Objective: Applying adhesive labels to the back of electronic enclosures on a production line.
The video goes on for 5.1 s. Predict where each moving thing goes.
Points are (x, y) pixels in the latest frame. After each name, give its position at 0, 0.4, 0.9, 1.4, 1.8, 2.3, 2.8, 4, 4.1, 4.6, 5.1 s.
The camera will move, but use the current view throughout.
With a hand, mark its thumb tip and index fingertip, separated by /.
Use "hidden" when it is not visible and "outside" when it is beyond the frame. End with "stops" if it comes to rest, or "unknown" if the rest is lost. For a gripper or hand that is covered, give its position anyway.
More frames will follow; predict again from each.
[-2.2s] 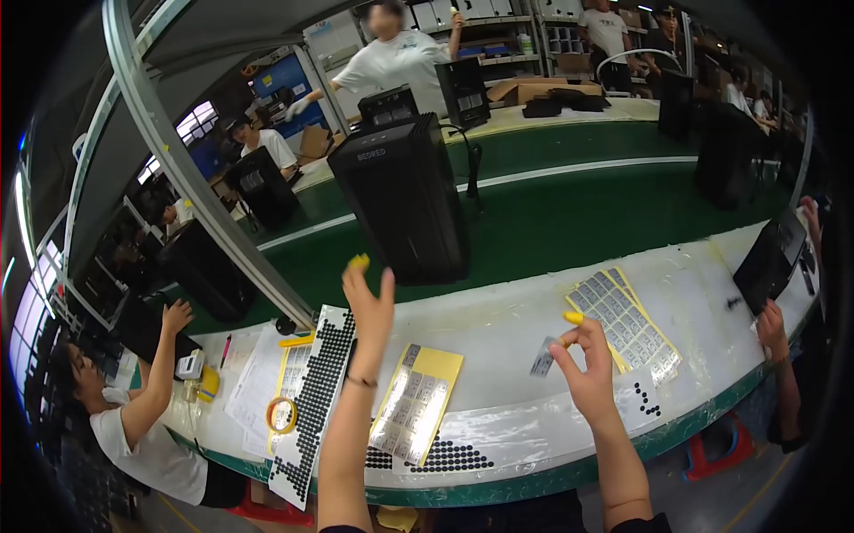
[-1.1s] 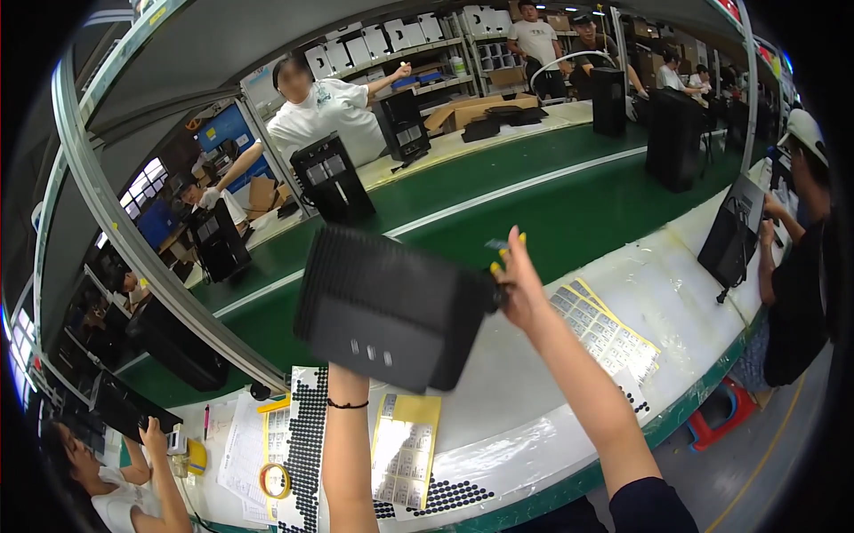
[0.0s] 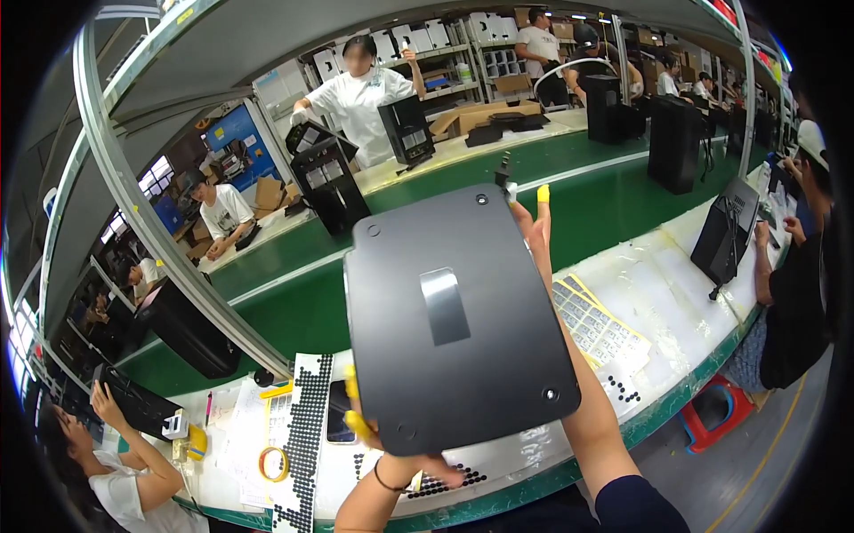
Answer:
black electronic enclosure: (456, 320) (467, 340) (472, 337) (476, 364) (481, 378) (490, 374) (488, 375) (502, 381) (503, 387) (467, 303) (459, 300)
silver adhesive label: (511, 192) (544, 195) (590, 170) (502, 371) (507, 393) (521, 392) (517, 394) (517, 397) (521, 405) (450, 287) hidden
left hand: (459, 477)/(389, 394) (432, 479)/(303, 395) (436, 463)/(326, 370) (460, 493)/(366, 378) (492, 514)/(386, 449) (514, 513)/(407, 460) (510, 519)/(406, 466) (520, 530)/(443, 477) (490, 512)/(401, 437) (432, 393)/(384, 323) (418, 333)/(373, 296)
right hand: (545, 218)/(537, 197) (548, 214)/(571, 192) (605, 165)/(629, 149) (501, 373)/(525, 214) (501, 406)/(516, 243) (511, 401)/(523, 230) (511, 397)/(518, 237) (516, 446)/(497, 346) (510, 400)/(500, 271) (666, 296)/(668, 255) (478, 471)/(466, 460)

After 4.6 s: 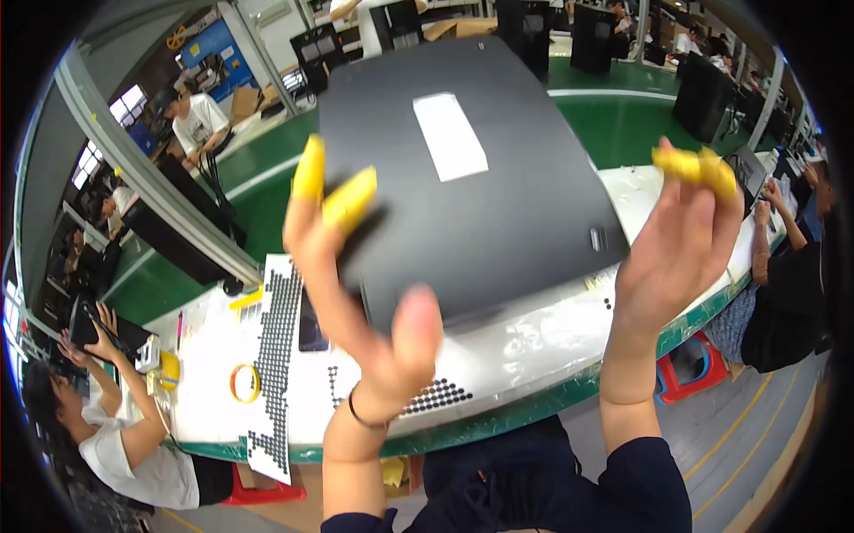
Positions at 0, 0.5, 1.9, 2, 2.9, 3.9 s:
black electronic enclosure: (460, 180) (446, 183) (446, 183) (446, 183) (433, 171) (436, 170)
silver adhesive label: (450, 136) hidden (418, 84) stops
small round black pad: hidden hidden (570, 119) (546, 105) (513, 121) hidden
small round black pad: hidden hidden hidden hidden (360, 255) (367, 178)
left hand: (420, 285)/(353, 187) (398, 208)/(340, 160) (444, 400)/(448, 395) (447, 397)/(448, 392) (356, 264)/(343, 261) (353, 186)/(350, 178)
right hand: (706, 203)/(710, 157) (457, 391)/(444, 379) (570, 137)/(580, 109) (551, 120)/(556, 101) (519, 109)/(533, 67) (525, 126)/(528, 54)

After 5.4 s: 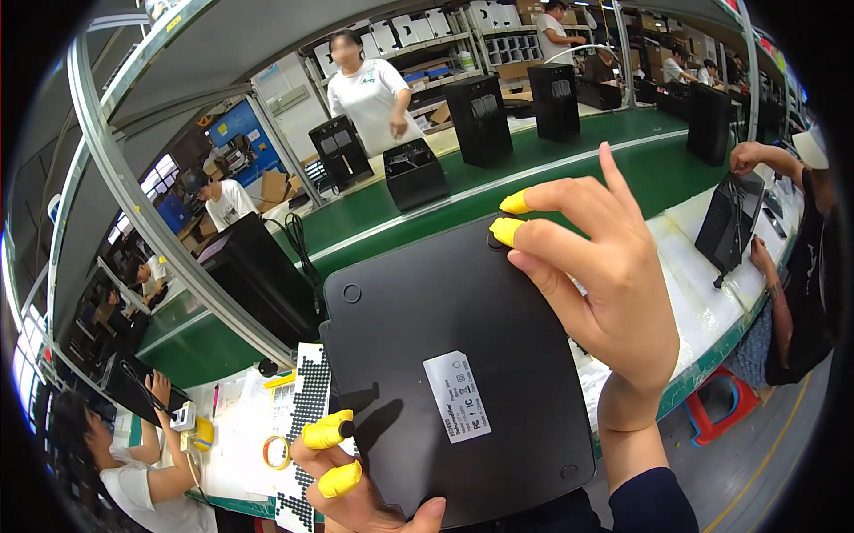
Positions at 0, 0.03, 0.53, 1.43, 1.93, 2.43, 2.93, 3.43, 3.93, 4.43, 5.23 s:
black electronic enclosure: (456, 373) (457, 374) (467, 389) (467, 390) (462, 388) (449, 383) (452, 388) (449, 288) (448, 266) (418, 218) (407, 205)
silver adhesive label: (456, 396) (457, 396) (479, 424) (466, 423) (457, 423) (432, 409) (433, 424) (426, 251) (400, 212) (393, 200) (376, 152)
small round black pad: (568, 472) (569, 472) (584, 488) (575, 486) (573, 487) (560, 480) (567, 486) (550, 302) (522, 226) (488, 249) hidden
small round black pad: (495, 240) (496, 241) hidden hidden hidden hidden hidden (461, 165) (452, 142) (444, 125) hidden
small round black pad: hidden hidden hidden (441, 530) (439, 528) (428, 519) (432, 526) (422, 344) (420, 264) (394, 270) hidden
small round black pad: (347, 429) (346, 428) (384, 466) (363, 311) (363, 312) (359, 305) (363, 302) (369, 196) (368, 170) (367, 151) hidden
left hand: (451, 505)/(334, 440) (451, 506)/(335, 441) (457, 520)/(394, 463) (349, 311)/(347, 294) (360, 320)/(320, 252) (359, 307)/(322, 239) (365, 308)/(329, 227) (448, 429)/(395, 392) (495, 380)/(525, 361) (467, 298)/(489, 286) (504, 404)/(513, 386)
right hand: (527, 256)/(527, 241) (526, 259)/(526, 243) (500, 272)/(469, 177) (513, 257)/(481, 176) (514, 259)/(481, 176) (505, 255)/(473, 173) (511, 253)/(480, 171) (472, 160)/(451, 145) (511, 244)/(503, 196) (455, 266)/(466, 209) (458, 141)/(437, 138)

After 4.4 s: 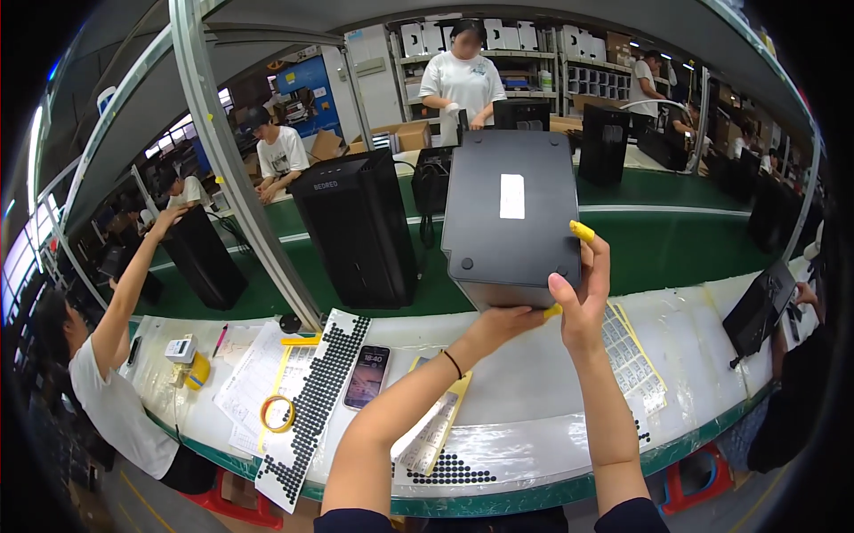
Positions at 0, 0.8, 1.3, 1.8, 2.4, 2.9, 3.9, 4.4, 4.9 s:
black electronic enclosure: (511, 220) (503, 200) (582, 201) stops
silver adhesive label: (512, 196) (477, 147) (641, 151) stops
silver adhesive label: hidden hidden hidden hidden hidden (456, 369) (452, 367) (464, 372) (484, 349)
yellow sheet of silver labels: (434, 420) (434, 420) (415, 409) (432, 416) (440, 413) (441, 409) (437, 413) (442, 412) (443, 399)
left hand: (516, 309)/(540, 304) (528, 420)/(542, 405) (449, 398)/(448, 369) (447, 376)/(437, 338) (456, 367)/(452, 353) (452, 365)/(456, 368) (449, 363)/(455, 366) (447, 362)/(454, 365) (440, 362)/(432, 348)
right hand: (552, 277)/(571, 228) (553, 159)/(532, 149) (528, 187)/(548, 171) (458, 374)/(461, 352) (467, 372)/(466, 359) (469, 369)/(471, 364) (462, 382)/(463, 376) (472, 374)/(478, 364) (491, 344)/(504, 331)

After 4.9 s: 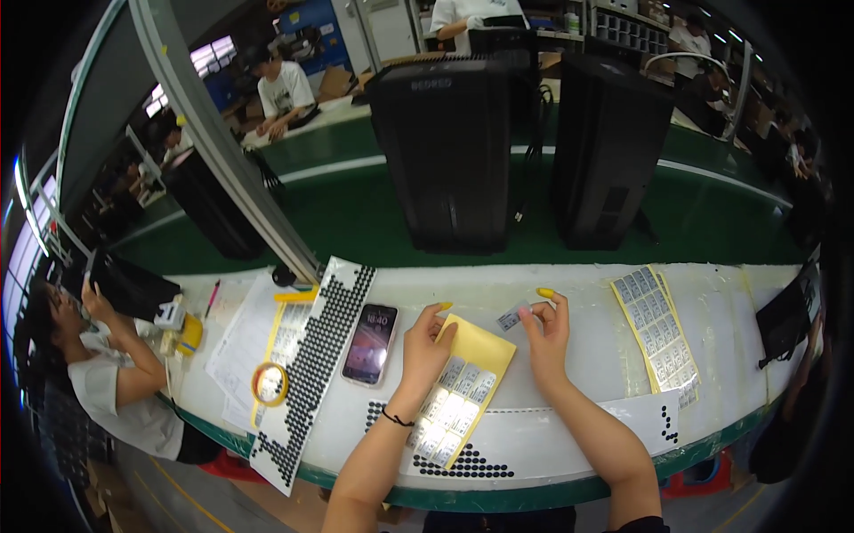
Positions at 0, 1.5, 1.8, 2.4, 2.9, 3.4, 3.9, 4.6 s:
black electronic enclosure: (444, 153) (479, 147) (490, 162) (530, 293) (512, 261) (594, 350) (599, 417) (598, 413)
silver adhesive label: (511, 318) (639, 204) (634, 194) (617, 254) (665, 195) (663, 134) (698, 112) (677, 528)
yellow sheet of silver labels: (460, 390) (480, 425) stops
left hand: (457, 329)/(448, 311) (416, 120)/(388, 114) (418, 187)/(392, 148) (429, 272)/(452, 269) (464, 380)/(413, 262) (526, 408)/(522, 362) (528, 480)/(445, 440) outside/(334, 454)
right hand: (521, 314)/(536, 297) (655, 215)/(657, 220) (664, 182)/(622, 187) (646, 273)/(616, 261) (645, 243)/(674, 207) (695, 187)/(678, 127) (711, 173)/(737, 125) (639, 515)/(771, 406)

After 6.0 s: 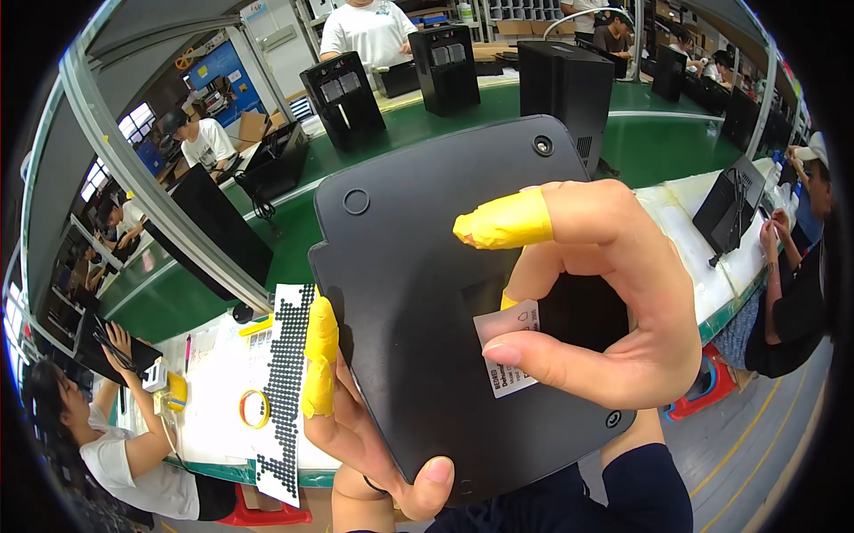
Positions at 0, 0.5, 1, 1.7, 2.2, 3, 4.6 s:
black electronic enclosure: (460, 306) (465, 309) (483, 319) (454, 225) (453, 250) (453, 250) (463, 204)
silver adhesive label: (510, 348) (510, 347) (524, 347) (439, 156) hidden hidden (440, 156)
left hand: (448, 466)/(275, 342) (461, 469)/(306, 354) (467, 460)/(326, 357) (370, 241)/(344, 151) (315, 215)/(342, 145) (470, 432)/(472, 419) (392, 206)/(315, 143)
right hand: (502, 343)/(497, 223) (508, 341)/(499, 231) (521, 402)/(500, 267) (585, 238)/(592, 207) (491, 427)/(481, 420) (491, 406)/(496, 397) (560, 213)/(571, 193)

